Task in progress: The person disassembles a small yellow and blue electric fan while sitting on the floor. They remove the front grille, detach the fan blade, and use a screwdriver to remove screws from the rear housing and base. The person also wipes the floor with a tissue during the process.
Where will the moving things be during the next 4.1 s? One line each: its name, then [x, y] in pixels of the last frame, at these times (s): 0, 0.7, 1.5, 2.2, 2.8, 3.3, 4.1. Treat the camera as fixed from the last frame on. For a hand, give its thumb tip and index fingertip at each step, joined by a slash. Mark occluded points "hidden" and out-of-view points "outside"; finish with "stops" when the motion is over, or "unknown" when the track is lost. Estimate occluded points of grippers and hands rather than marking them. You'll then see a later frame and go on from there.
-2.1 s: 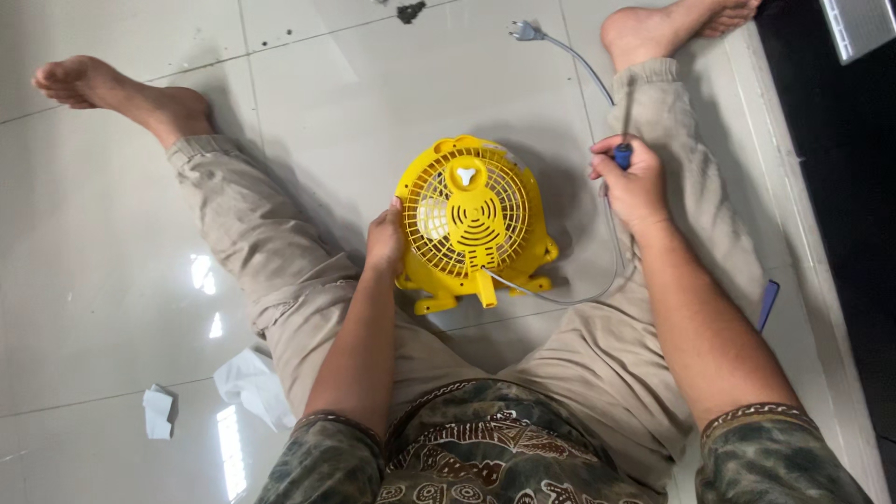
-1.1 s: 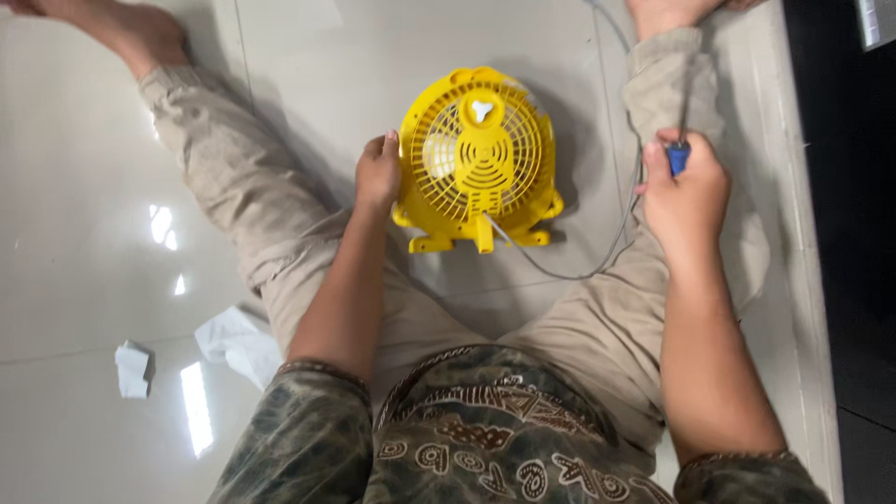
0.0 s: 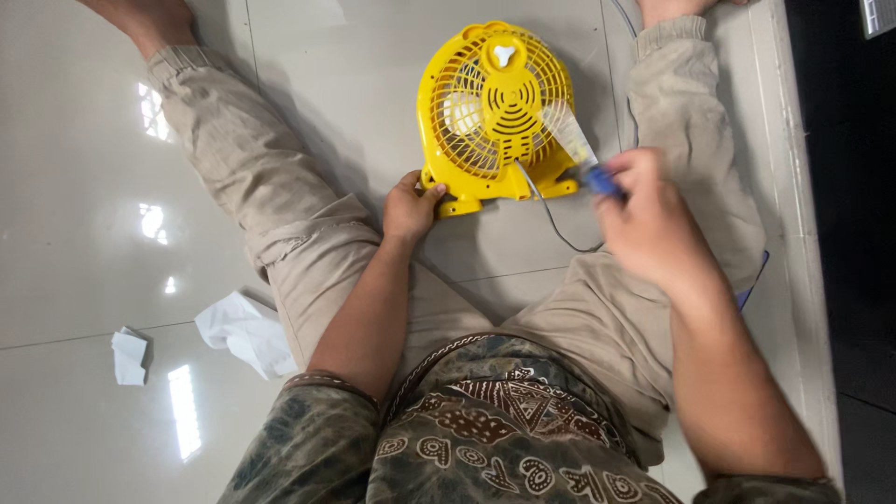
blue-handled screwdriver: [599, 179] [534, 186] [519, 176] [525, 183] hidden hidden [517, 184]
left hand: [442, 187]/[430, 176] [489, 218]/[484, 199] [507, 193]/[509, 167] [504, 215]/[499, 200] [496, 213]/[493, 199] stops
right hand: [608, 191]/[617, 166] [537, 195]/[540, 179] [511, 184]/[515, 167] [525, 198]/[528, 166] [516, 206]/[506, 181] [499, 212]/[494, 196] [508, 195]/[522, 171]

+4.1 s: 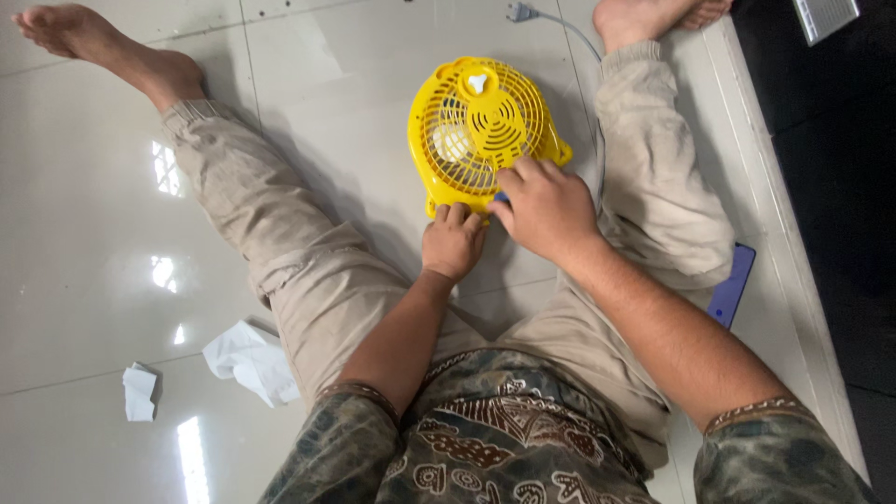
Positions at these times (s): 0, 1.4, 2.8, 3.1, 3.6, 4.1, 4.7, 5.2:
small yellow electric fan: [483, 134] [477, 142] [482, 159] [480, 151] [472, 136] [478, 148] [471, 155] [468, 159]
blue-handled screwdriver: [500, 200] [512, 200] [554, 183] [541, 175] [593, 134] [571, 178] [558, 188] [528, 201]
left hand: [486, 230]/[480, 220] [493, 235]/[487, 221] [424, 150]/[412, 156] [462, 127]/[443, 88] [451, 150]/[414, 120] [450, 150]/[423, 119] [404, 200]/[406, 200] [410, 204]/[401, 202]
right hand: [492, 211]/[504, 189] [505, 215]/[507, 172] [545, 194]/[547, 174] [536, 187]/[537, 170] [582, 121]/[582, 121] [610, 167]/[597, 171] [555, 205]/[550, 178] [531, 225]/[528, 196]

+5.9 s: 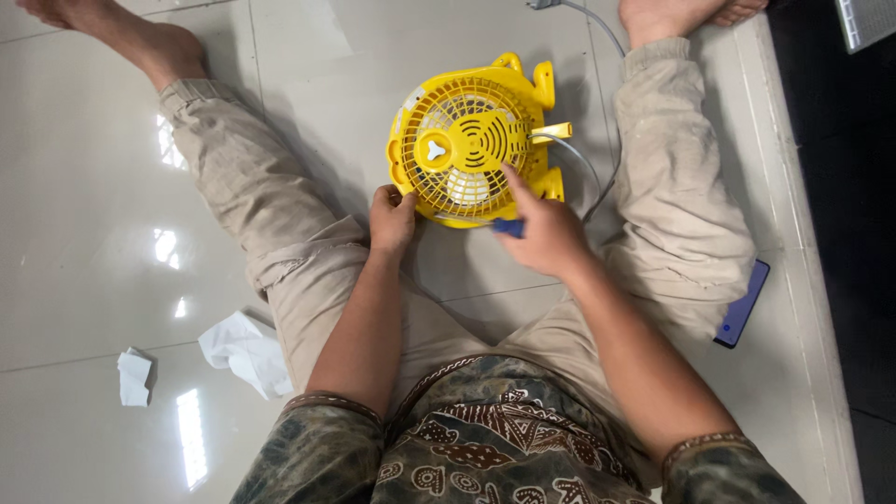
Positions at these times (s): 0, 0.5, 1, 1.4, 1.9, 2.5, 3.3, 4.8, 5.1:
small yellow electric fan: [473, 144] [474, 141] [479, 143] [481, 134] [476, 135] [620, 39] [777, 21] [757, 45] [772, 43]
blue-handled screwdriver: [505, 227] [457, 235] [512, 186] [597, 122] [599, 120] [794, 19] [894, 48] [848, 97] [866, 98]
large white tissue: [245, 351] [245, 351] [245, 351] [245, 351] [245, 351] [250, 343] [554, 237] [516, 218] [455, 27]
left hand: [412, 192]/[405, 189] [414, 191]/[407, 189] [417, 191]/[409, 188] [417, 181]/[408, 179] [410, 170]/[406, 162] [302, 375]/[261, 345] [560, 290]/[569, 248] [481, 236]/[515, 212] [439, 62]/[444, 38]
right hand: [503, 232]/[514, 170] [460, 236]/[449, 199] [497, 184]/[515, 182] [563, 138]/[570, 112] [561, 136]/[575, 108] outside [890, 20]/outside [844, 79]/[802, 63] [861, 80]/[834, 44]

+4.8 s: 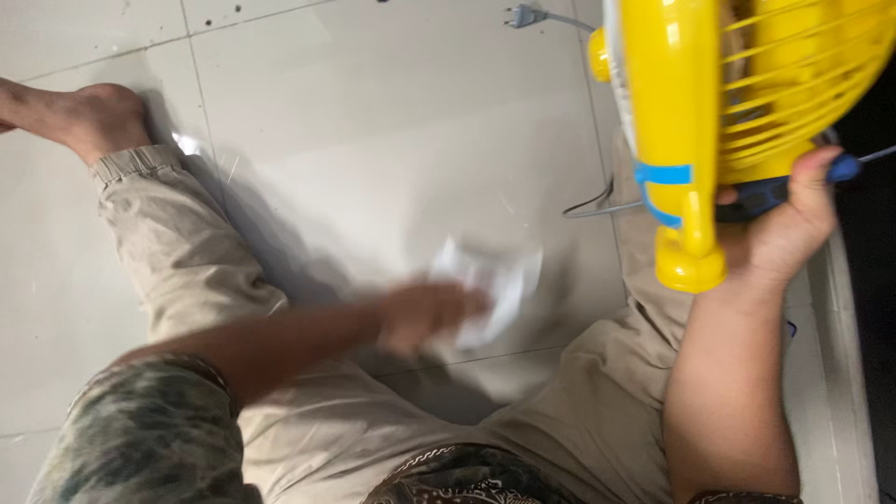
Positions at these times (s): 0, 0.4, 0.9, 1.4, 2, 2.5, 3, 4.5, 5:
small yellow electric fan: [728, 105] [741, 112] [726, 109] [727, 116] [711, 112] [727, 102] [694, 99] [482, 288] [472, 263]
blue-handled screwdriver: [840, 168] [859, 182] [826, 172] hidden hidden [846, 176] [833, 191] [592, 300] [554, 320]
large white tissue: [486, 288] [403, 86] [516, 318] [519, 158] [416, 120] outside [335, 104] hidden hidden
left hand: [453, 305]/[486, 279] [393, 122]/[396, 94] [499, 331]/[521, 305] [480, 201]/[506, 172] [400, 153]/[405, 123] [492, 32]/[498, 21] [274, 103]/[313, 102] [401, 288]/[387, 267] [401, 294]/[422, 292]
right hand: [832, 150]/[783, 124] [849, 164]/[815, 111] [816, 155]/[784, 116] [821, 152]/[779, 118] [807, 169]/[771, 119] [840, 158]/[795, 125] [813, 170]/[758, 158] [587, 327]/[597, 294] [549, 330]/[557, 307]

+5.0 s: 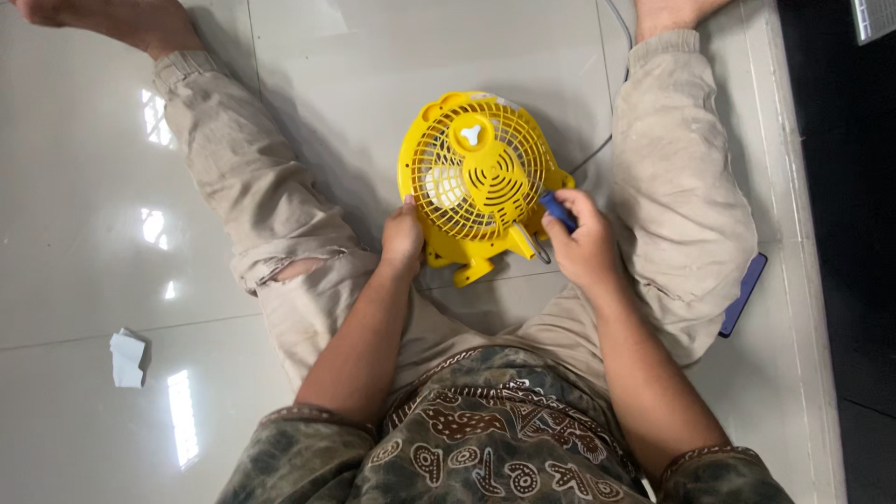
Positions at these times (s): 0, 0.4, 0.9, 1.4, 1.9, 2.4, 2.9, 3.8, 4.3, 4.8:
small yellow electric fan: [477, 179] [461, 130] [472, 128] [477, 132] [477, 132] [475, 131] [482, 129] [474, 133] [471, 130] [477, 116]
blue-handled screwdriver: [554, 207] [574, 233] [570, 226] [542, 230] [514, 225] [524, 218] [535, 211] [532, 219] stops
left hand: [409, 198]/[426, 205] [420, 190]/[443, 190] [424, 177]/[435, 179] [452, 194]/[439, 172] [452, 195]/[439, 172] [452, 195]/[440, 175] [506, 235]/[511, 207] [508, 224]/[503, 217] stops
right hand: [549, 215]/[558, 196] [571, 236]/[581, 217] [577, 236]/[573, 221] [556, 241]/[546, 231] [542, 243]/[534, 237] [528, 240]/[523, 225] [518, 216]/[549, 195] [528, 234]/[541, 203] [512, 238]/[544, 206] [509, 230]/[535, 198]

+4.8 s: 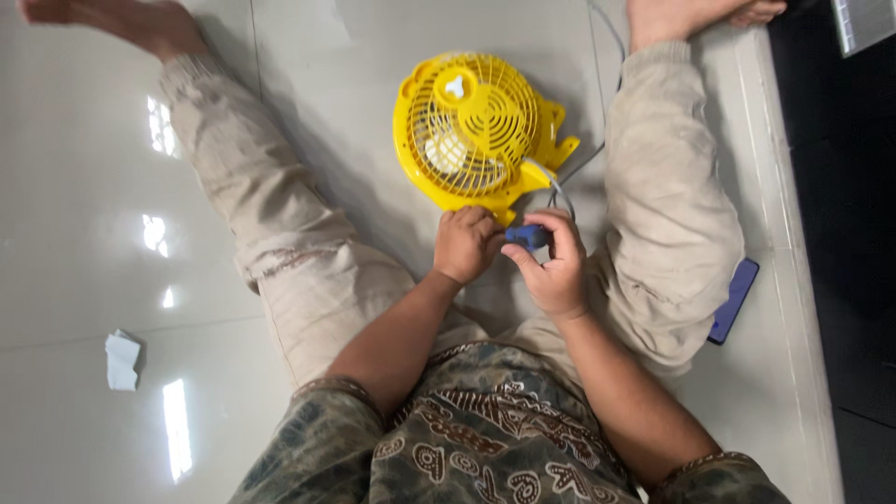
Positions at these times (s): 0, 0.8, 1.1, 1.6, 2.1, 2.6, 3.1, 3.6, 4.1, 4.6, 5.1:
small yellow electric fan: [473, 133] [470, 141] [469, 124] [462, 120] [461, 116] [457, 122] [451, 143] [447, 143] [453, 140] [461, 122] [460, 123]
blue-handled screwdriver: [524, 237] [518, 240] [515, 217] [518, 205] [518, 207] [522, 202] [511, 197] [514, 197] [520, 196] [511, 209] [523, 211]
left hand: [503, 240]/[501, 230] [495, 244]/[496, 236] [494, 221]/[493, 220] [495, 212]/[493, 207] [495, 214]/[494, 206] [496, 215]/[493, 209] [493, 205]/[490, 199] [491, 203]/[490, 197] [495, 205]/[496, 198] [493, 214]/[495, 205] [494, 216]/[495, 209]
right hand: [505, 248]/[531, 216] [509, 250]/[532, 228] [504, 228]/[526, 204] [501, 210]/[530, 192] [498, 211]/[530, 194] [507, 211]/[533, 185] [494, 204]/[525, 177] [492, 204]/[520, 180] [501, 201]/[524, 178] [494, 217]/[525, 196] [505, 217]/[535, 200]

